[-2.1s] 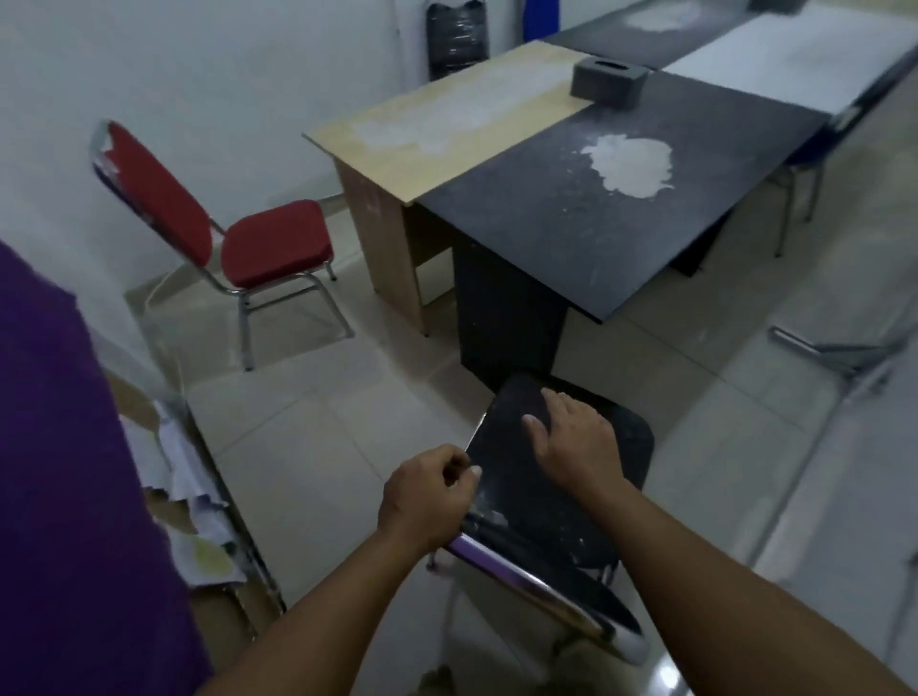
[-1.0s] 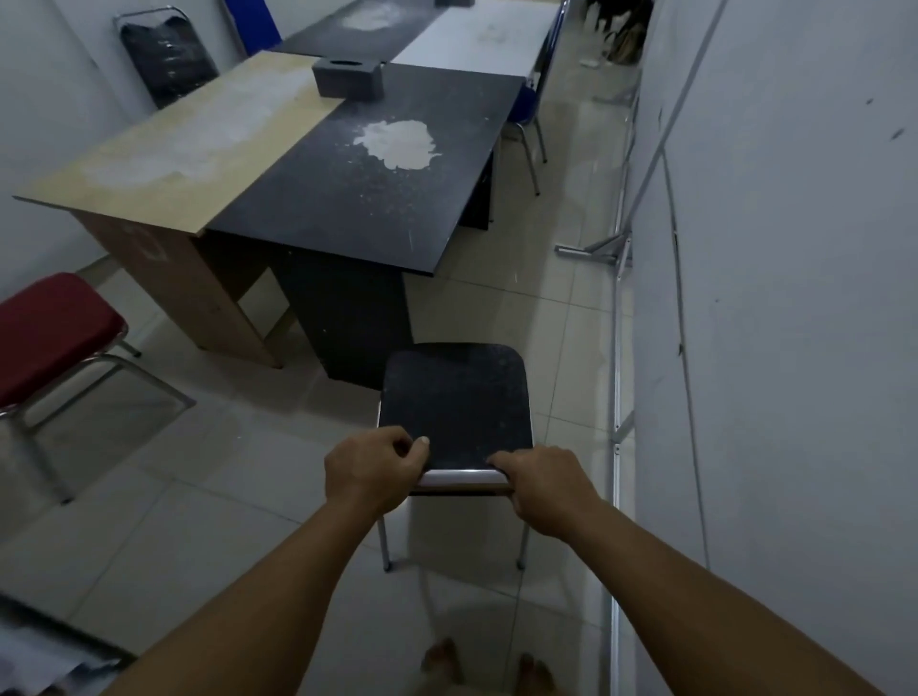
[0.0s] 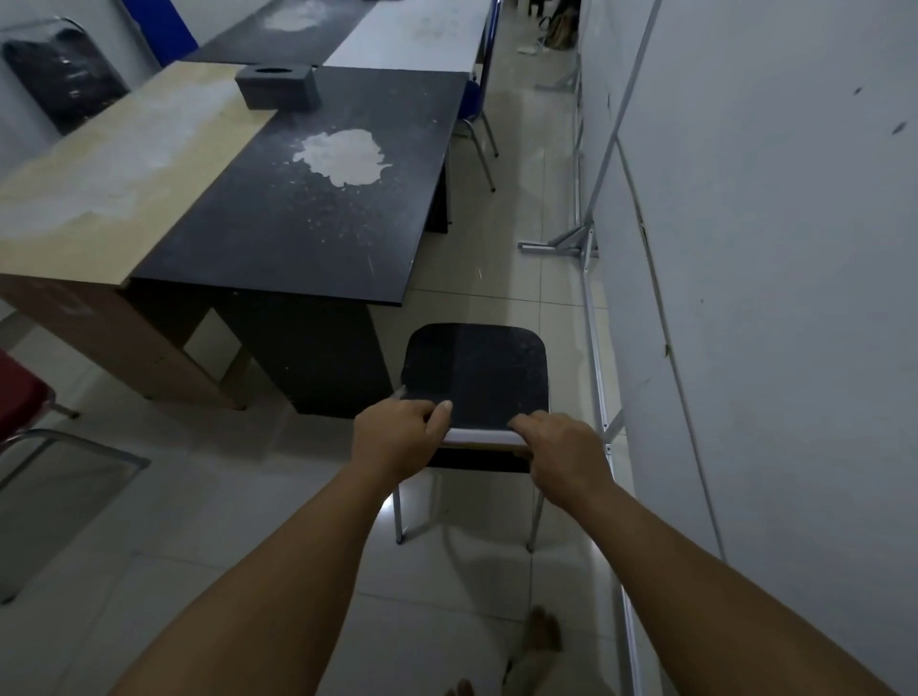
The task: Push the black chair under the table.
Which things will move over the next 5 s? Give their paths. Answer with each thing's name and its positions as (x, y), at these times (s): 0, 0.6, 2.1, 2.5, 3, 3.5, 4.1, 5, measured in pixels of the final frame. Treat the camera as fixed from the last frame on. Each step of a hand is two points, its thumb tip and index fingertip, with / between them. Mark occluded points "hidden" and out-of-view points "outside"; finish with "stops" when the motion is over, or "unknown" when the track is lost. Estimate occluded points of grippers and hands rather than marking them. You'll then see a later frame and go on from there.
black chair with chrome frame: (475, 406) (484, 329) (475, 209) (487, 183) (490, 165) (482, 155) (473, 135) (471, 117)
left hand: (446, 399)/(421, 438) (460, 323)/(441, 355) (454, 215)/(453, 229) (476, 189)/(477, 202) (480, 166)/(479, 180) (463, 165)/(470, 171) (462, 145)/(473, 148) (462, 117)/(465, 134)
right hand: (530, 455)/(517, 436) (508, 330)/(518, 350) (512, 186)/(505, 198) (521, 161)/(511, 172) (516, 143)/(505, 155) (496, 131)/(483, 140) (482, 110)/(469, 117) (467, 93)/(454, 104)

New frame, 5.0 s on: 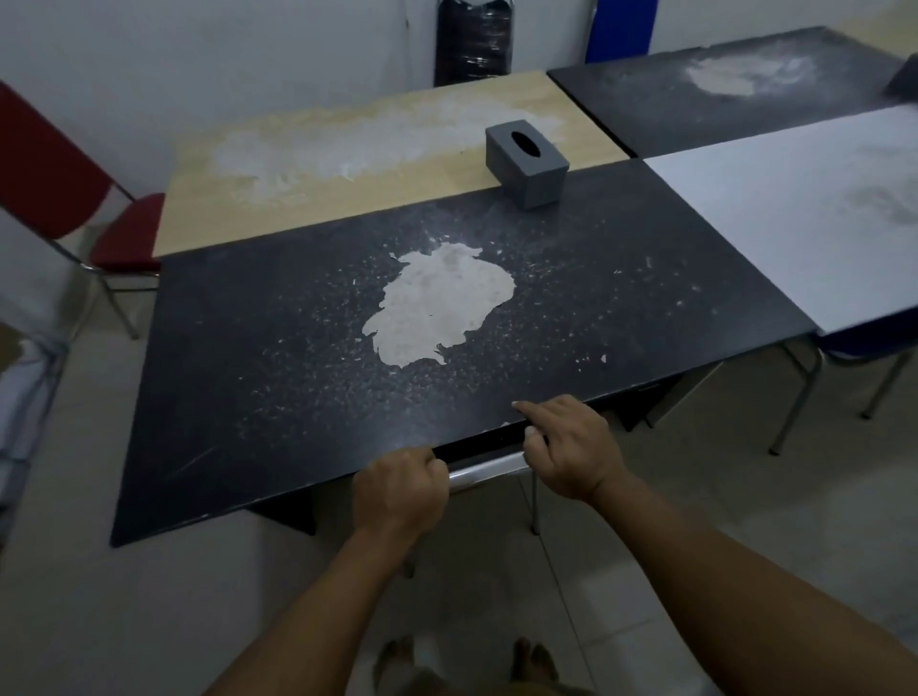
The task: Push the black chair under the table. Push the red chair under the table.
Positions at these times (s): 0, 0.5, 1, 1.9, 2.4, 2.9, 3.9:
black chair with chrome frame: (485, 462) (487, 469) (423, 498) hidden hidden hidden hidden
left hand: (427, 460)/(426, 476) (432, 461)/(441, 467) (327, 476)/(315, 485) outside outside outside outside
right hand: (530, 424)/(521, 406) (532, 425)/(521, 413) (363, 441)/(368, 406) outside outside outside outside

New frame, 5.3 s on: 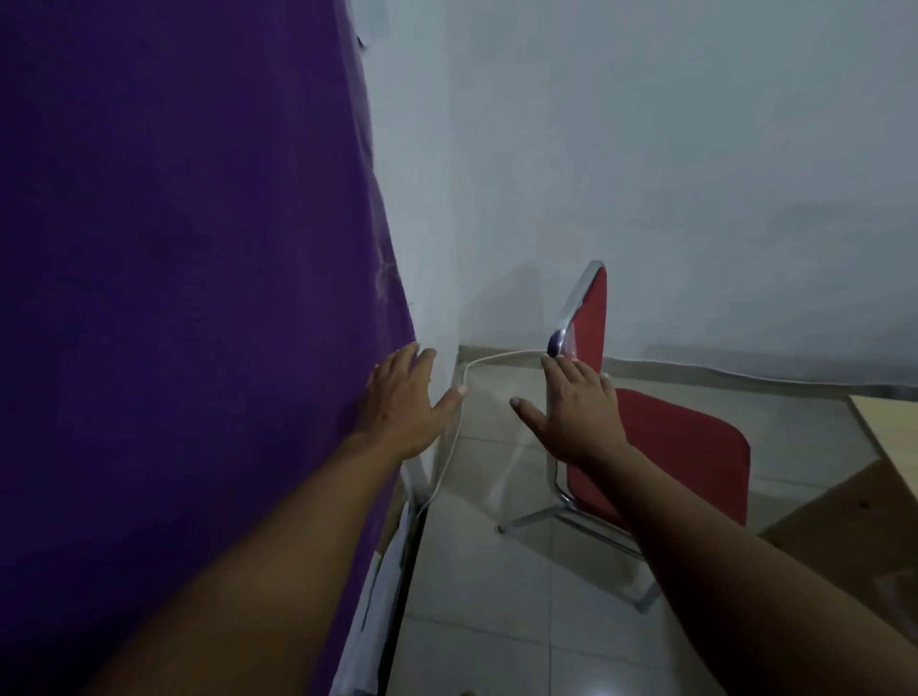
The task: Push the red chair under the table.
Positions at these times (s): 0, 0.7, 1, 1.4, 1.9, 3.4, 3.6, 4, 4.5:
left hand: (460, 384)/(429, 346) (510, 277)/(494, 255) (540, 248)/(525, 230) (575, 224)/(566, 213) (614, 212)/(613, 205) (727, 231)/(752, 233) (704, 238)/(735, 243) (650, 250)/(678, 260) (578, 257)/(596, 280)
right hand: (515, 397)/(546, 356) (543, 287)/(570, 269) (562, 260)/(588, 246) (593, 241)/(620, 238) (634, 226)/(664, 233) (725, 261)/(761, 280) (700, 267)/(731, 289) (642, 293)/(659, 321) (605, 292)/(572, 311)

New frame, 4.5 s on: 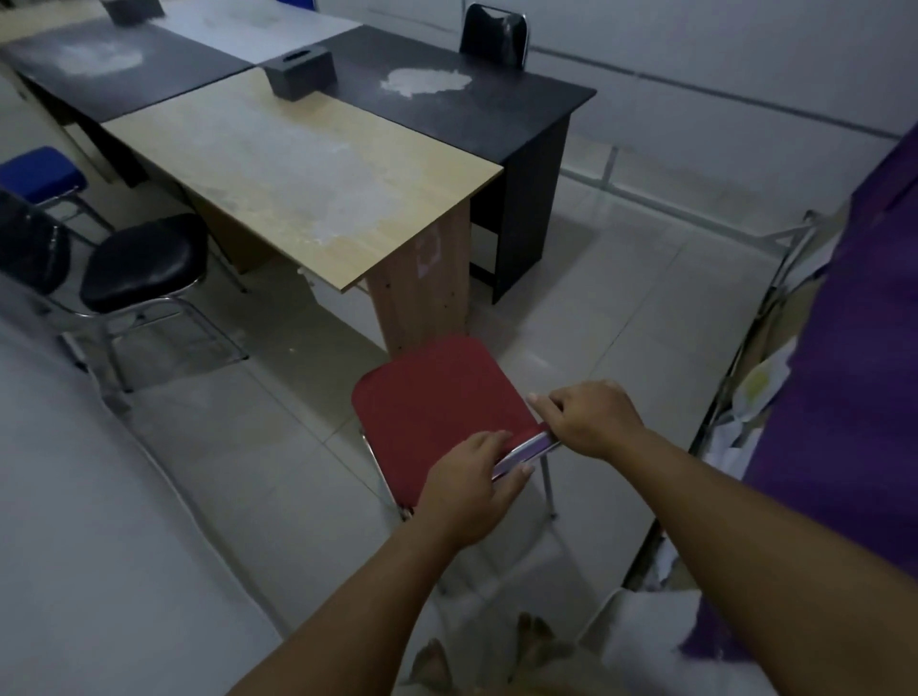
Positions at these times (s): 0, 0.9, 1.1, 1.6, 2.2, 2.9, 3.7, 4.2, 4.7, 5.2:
red chair with chrome frame: (459, 423) (481, 426) (484, 424) (508, 402) (492, 380) (508, 356) (547, 309) (557, 280) (570, 259) (589, 234)
left hand: (530, 463)/(513, 433) (538, 491)/(507, 466) (534, 491)/(503, 469) (522, 453)/(489, 430) (446, 397)/(446, 362) (487, 373)/(484, 357) (563, 310)/(561, 294) (594, 280)/(595, 258) (625, 247)/(629, 233) (653, 218)/(658, 205)
right hand: (532, 392)/(565, 425) (559, 413)/(585, 448) (569, 417)/(600, 462) (572, 400)/(585, 446) (524, 415)/(525, 403) (570, 385)/(574, 371) (637, 295)/(635, 282) (655, 244)/(648, 239) (671, 220)/(664, 215) (683, 191)/(679, 188)

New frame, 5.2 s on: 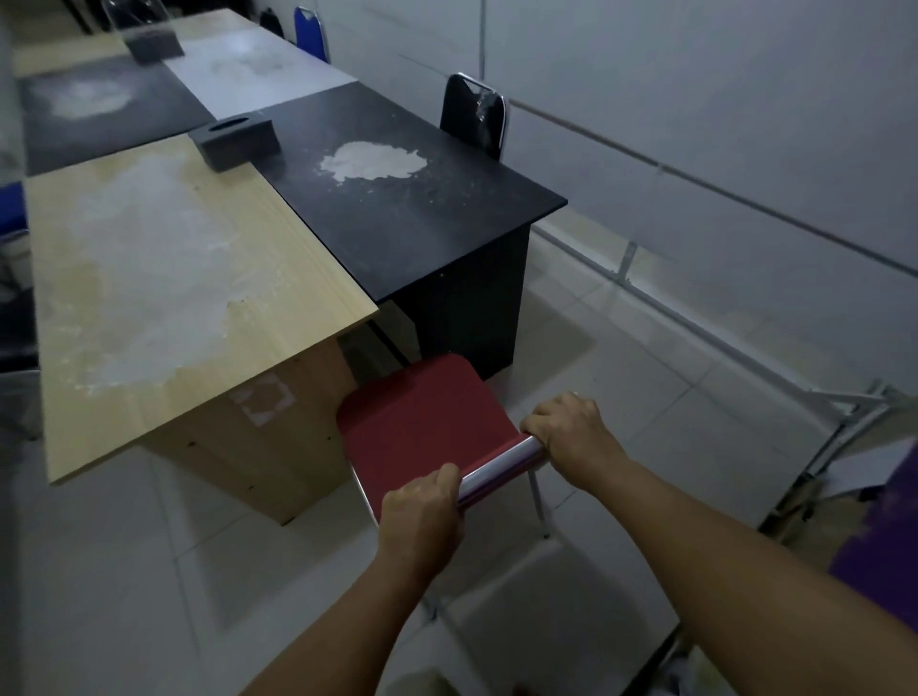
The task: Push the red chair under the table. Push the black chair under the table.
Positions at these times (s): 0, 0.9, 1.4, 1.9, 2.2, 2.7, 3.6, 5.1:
red chair with chrome frame: (442, 442) (470, 413) (479, 402) (493, 385) (500, 383) (506, 384) (498, 428) hidden
left hand: (445, 516)/(447, 503) (485, 475)/(472, 476) (486, 468)/(475, 471) (510, 448)/(498, 447) (522, 442)/(504, 442) (534, 438)/(494, 451) (380, 441)/(318, 450) outside
right hand: (544, 448)/(535, 444) (530, 448)/(533, 417) (530, 394)/(556, 406) (544, 371)/(562, 380) (546, 372)/(559, 383) (542, 381)/(571, 390) (404, 420)/(365, 382) outside

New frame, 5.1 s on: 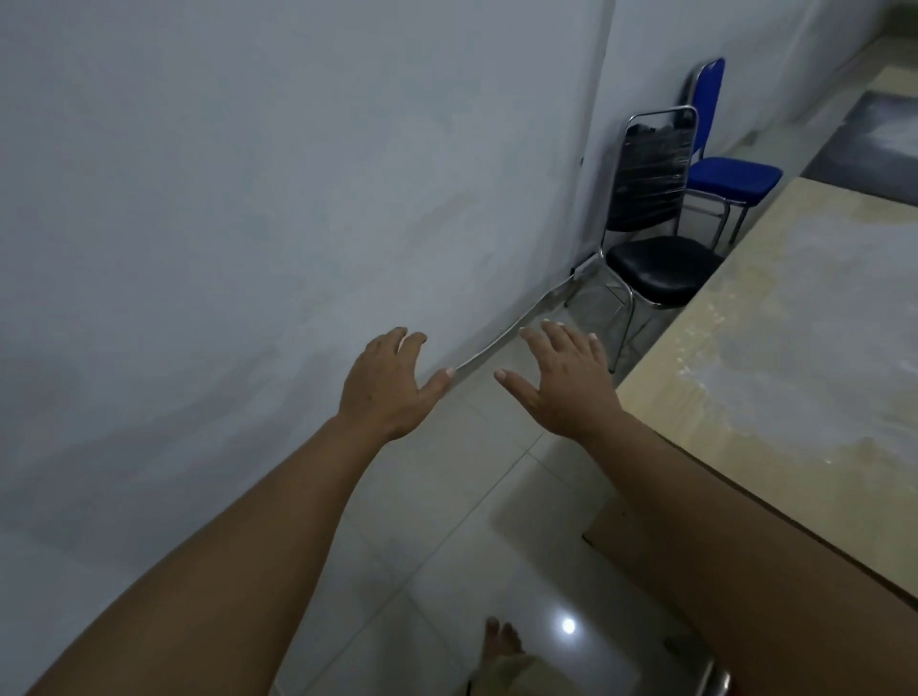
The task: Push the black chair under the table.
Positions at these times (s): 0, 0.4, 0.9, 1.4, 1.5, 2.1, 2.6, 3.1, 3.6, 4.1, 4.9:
black chair with plastic-wrapped backrest: (656, 237) (656, 237) (656, 237) (656, 237) (656, 237) (656, 237) (656, 237) (656, 237) (649, 202) (650, 214) (643, 228)
left hand: (447, 369)/(419, 335) (465, 293)/(441, 273) (489, 219)/(473, 209) (508, 177)/(498, 171) (516, 177)/(508, 167) (570, 144)/(565, 139) (599, 130)/(593, 131) (619, 111)/(616, 110) (642, 108)/(642, 109) (642, 119)/(639, 108) (629, 128)/(626, 125)
right hand: (502, 368)/(527, 329) (516, 294)/(536, 266) (527, 229)/(559, 208) (540, 190)/(575, 179) (548, 188)/(583, 178) (604, 159)/(634, 150) (628, 150)/(655, 144) (642, 129)/(666, 126) (673, 128)/(695, 126) (684, 140)/(705, 141) (655, 144)/(679, 144)

